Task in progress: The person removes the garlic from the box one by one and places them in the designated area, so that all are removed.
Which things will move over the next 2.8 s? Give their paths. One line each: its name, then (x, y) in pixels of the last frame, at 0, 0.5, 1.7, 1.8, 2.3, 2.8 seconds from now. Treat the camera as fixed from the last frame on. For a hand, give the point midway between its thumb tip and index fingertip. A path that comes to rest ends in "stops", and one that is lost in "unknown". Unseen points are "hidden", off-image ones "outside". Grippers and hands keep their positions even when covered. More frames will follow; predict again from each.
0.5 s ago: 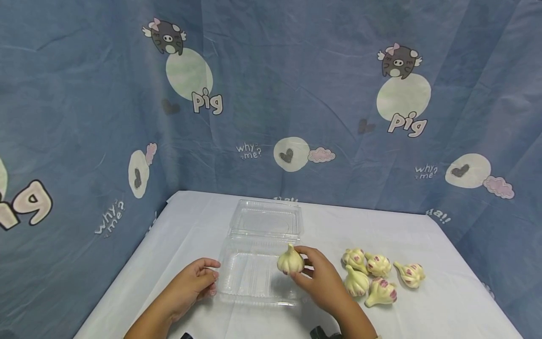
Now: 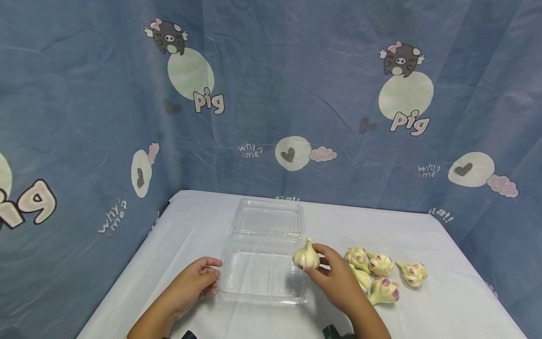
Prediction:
pale garlic bulb: (307, 257) (331, 258) (378, 258) (384, 260) (401, 269) (421, 281)
right hand: (298, 254) (324, 253) (372, 255) (376, 256) (394, 264) (413, 276)

